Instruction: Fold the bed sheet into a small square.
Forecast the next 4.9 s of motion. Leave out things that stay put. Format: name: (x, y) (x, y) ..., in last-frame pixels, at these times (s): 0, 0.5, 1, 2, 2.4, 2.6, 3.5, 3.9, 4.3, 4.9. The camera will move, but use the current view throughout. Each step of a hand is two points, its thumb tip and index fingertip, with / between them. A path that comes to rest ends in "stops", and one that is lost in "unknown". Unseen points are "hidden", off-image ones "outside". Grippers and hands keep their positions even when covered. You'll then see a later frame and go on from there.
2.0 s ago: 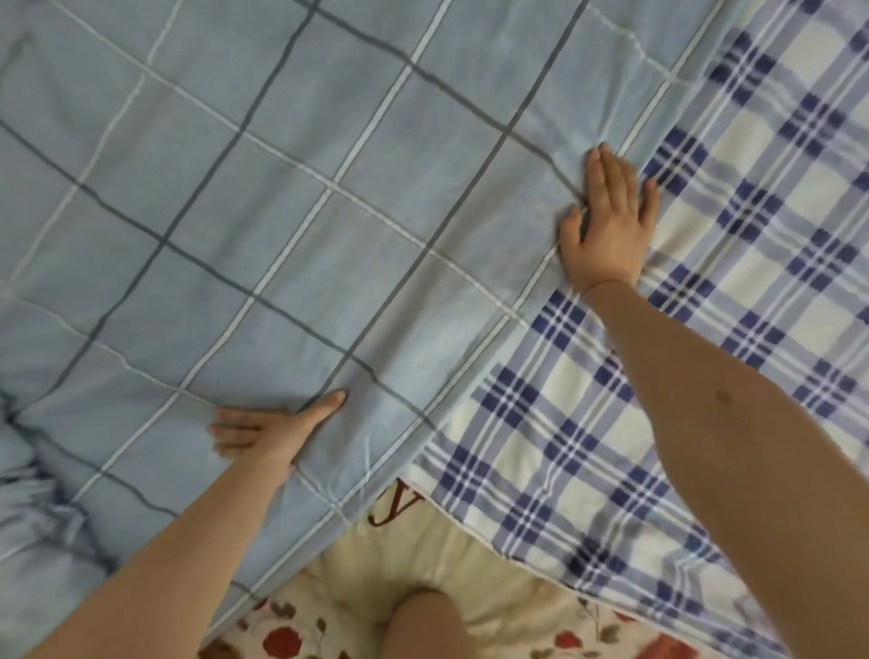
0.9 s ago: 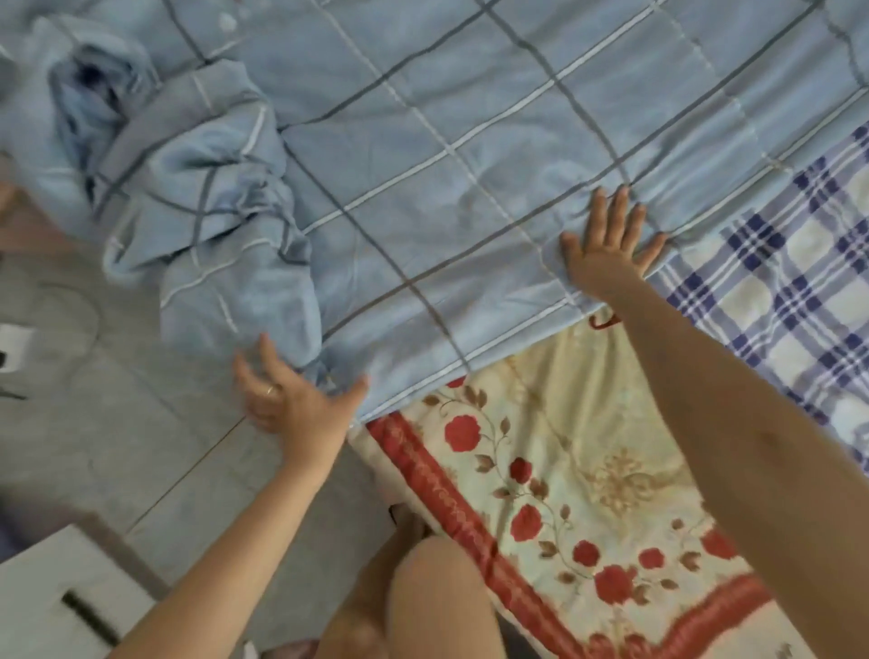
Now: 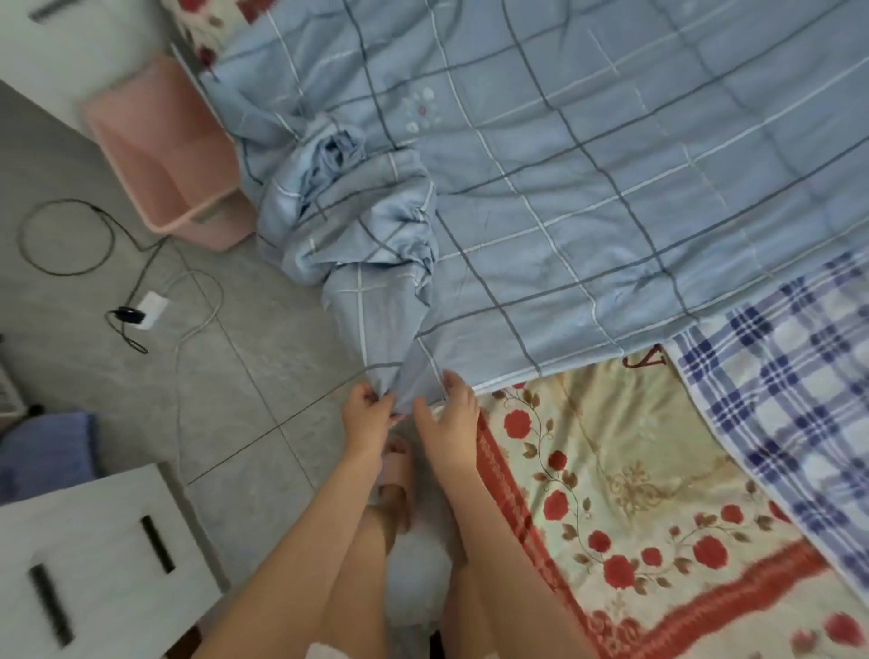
blue-gray grid-patterned bed sheet: (570, 170) (474, 169) (373, 64) outside outside outside hidden hidden hidden hidden
left hand: (388, 397)/(385, 394) (355, 424)/(359, 420) (183, 311)/(159, 234) outside outside outside outside outside unknown
right hand: (415, 404)/(443, 373) (385, 247)/(422, 239) (169, 381)/(143, 380) outside outside outside outside outside unknown

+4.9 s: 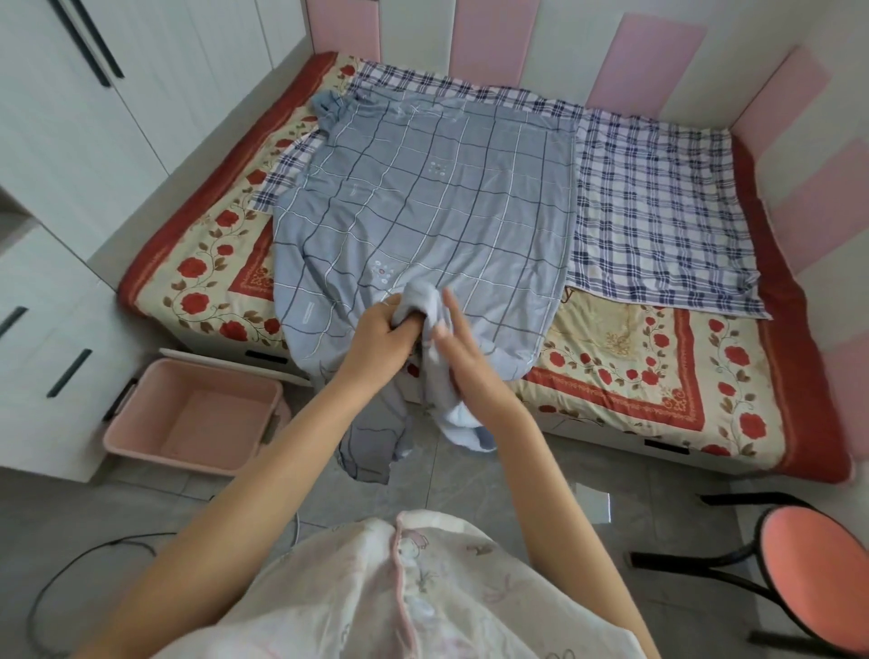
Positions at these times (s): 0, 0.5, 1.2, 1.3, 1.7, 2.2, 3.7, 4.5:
blue-gray grid-patterned bed sheet: (424, 245) (418, 256) (416, 272) (422, 275) (419, 280) (417, 284) (415, 270) (409, 270)
left hand: (421, 312)/(423, 333) (375, 330)/(352, 339) (317, 389)/(320, 387) (325, 390)/(329, 387) (338, 476)/(345, 459) (323, 453)/(312, 461) (351, 422)/(358, 421) (365, 443)/(371, 436)
right hand: (414, 332)/(430, 304) (540, 372)/(534, 353) (642, 318)/(637, 293) (631, 311)/(626, 297) (612, 374)/(608, 365) (598, 461)/(588, 435) (510, 395)/(485, 381) (501, 403)/(476, 388)

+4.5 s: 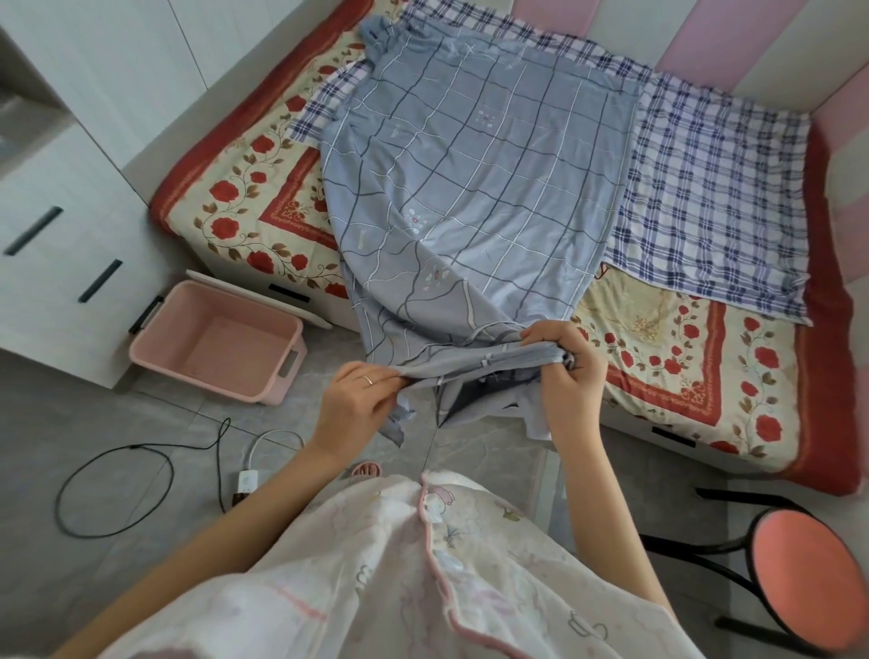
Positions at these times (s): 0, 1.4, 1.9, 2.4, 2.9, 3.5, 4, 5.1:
blue-gray grid-patterned bed sheet: (468, 211) (481, 172) (455, 170) (468, 156) (477, 182) (447, 192) (436, 200) (453, 197)
left hand: (396, 383)/(401, 377) (341, 225)/(334, 200) (261, 190)/(265, 187) (264, 76)/(283, 89) (368, 274)/(368, 252) (303, 293)/(317, 304) (296, 349)/(322, 334) (312, 329)/(316, 325)
right hand: (545, 362)/(523, 342) (631, 152)/(614, 148) (678, 132)/(675, 96) (673, 151)/(654, 141) (511, 287)/(550, 262) (540, 350)/(525, 355) (494, 474)/(507, 464) (534, 447)/(538, 438)

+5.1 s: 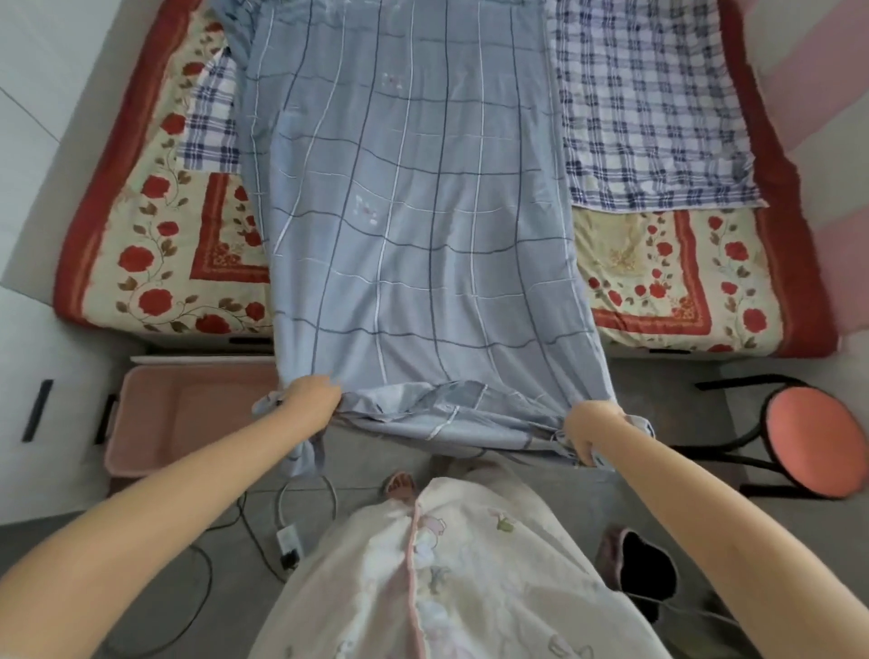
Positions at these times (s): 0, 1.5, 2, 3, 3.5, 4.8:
blue-gray grid-patterned bed sheet: (421, 217) outside outside (371, 123) (376, 317) (355, 211)

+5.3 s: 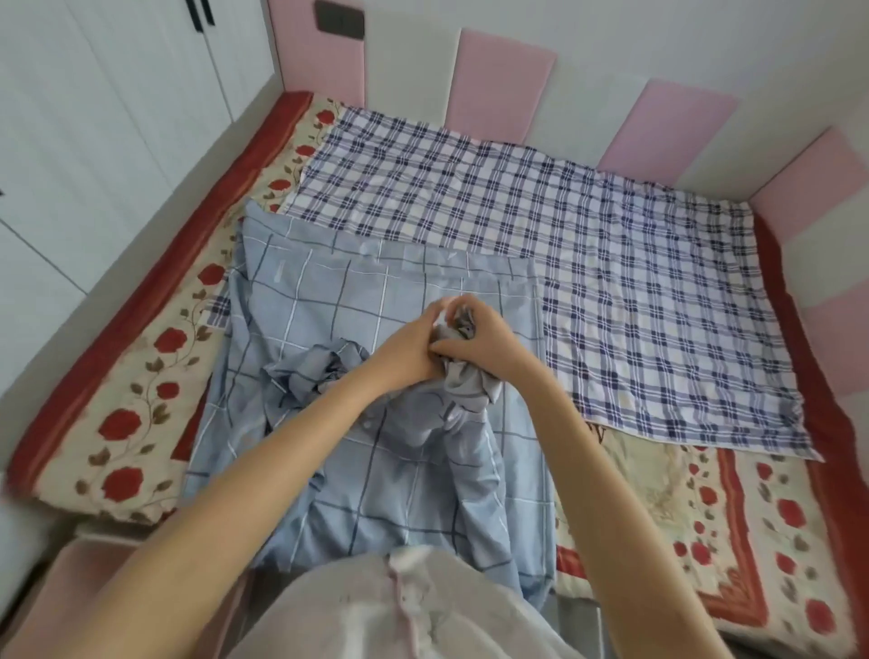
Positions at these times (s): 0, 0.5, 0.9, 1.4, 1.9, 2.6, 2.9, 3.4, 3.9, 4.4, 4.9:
blue-gray grid-patterned bed sheet: (380, 401) (417, 398) (421, 408) (410, 420) (420, 429) (435, 466) (431, 436) (445, 466) (442, 458) (452, 446) (464, 353)
left hand: (445, 366)/(459, 312) (436, 366)/(457, 363) (414, 360)/(415, 338) (554, 411)/(553, 346) (519, 371)/(534, 367) (490, 371)/(513, 387) (555, 409)/(538, 388) (522, 374)/(539, 368) (522, 373)/(540, 367) (568, 360)/(553, 374) (524, 337)/(523, 347)
right hand: (435, 349)/(443, 324) (563, 328)/(554, 315) (619, 334)/(614, 326) (554, 390)/(538, 389) (541, 410)/(546, 367) (580, 371)/(579, 360) (582, 364)/(586, 365) (593, 363)/(590, 359) (586, 357)/(590, 354) (573, 353)/(567, 342) (586, 397)/(583, 388)

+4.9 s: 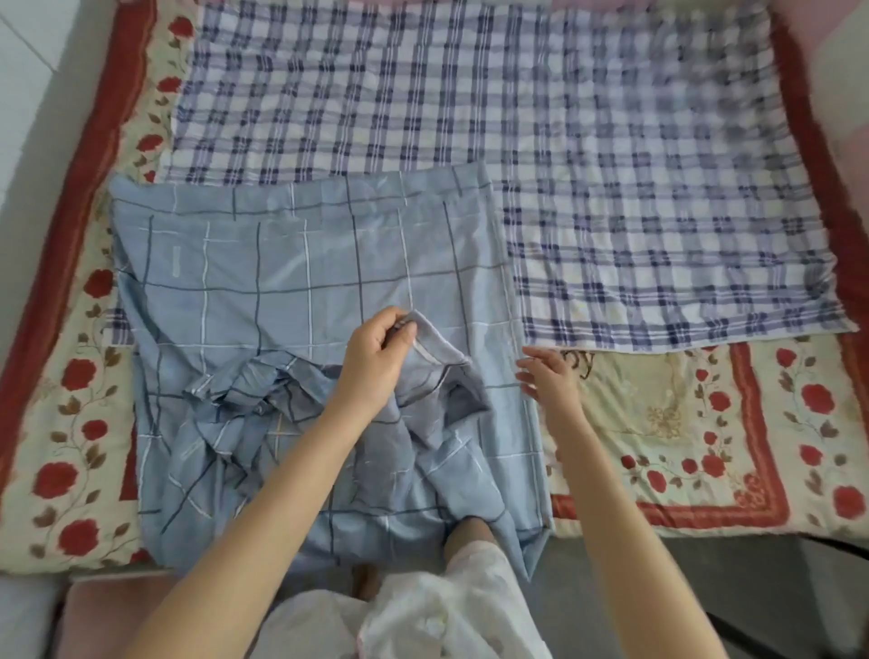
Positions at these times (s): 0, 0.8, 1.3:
blue-gray grid-patterned bed sheet: (326, 374) (344, 356) (348, 355)
left hand: (408, 328)/(411, 341) (450, 352)/(457, 352) (431, 360)/(435, 350)
right hand: (527, 365)/(522, 354) (498, 486)/(503, 493) (481, 302)/(484, 307)

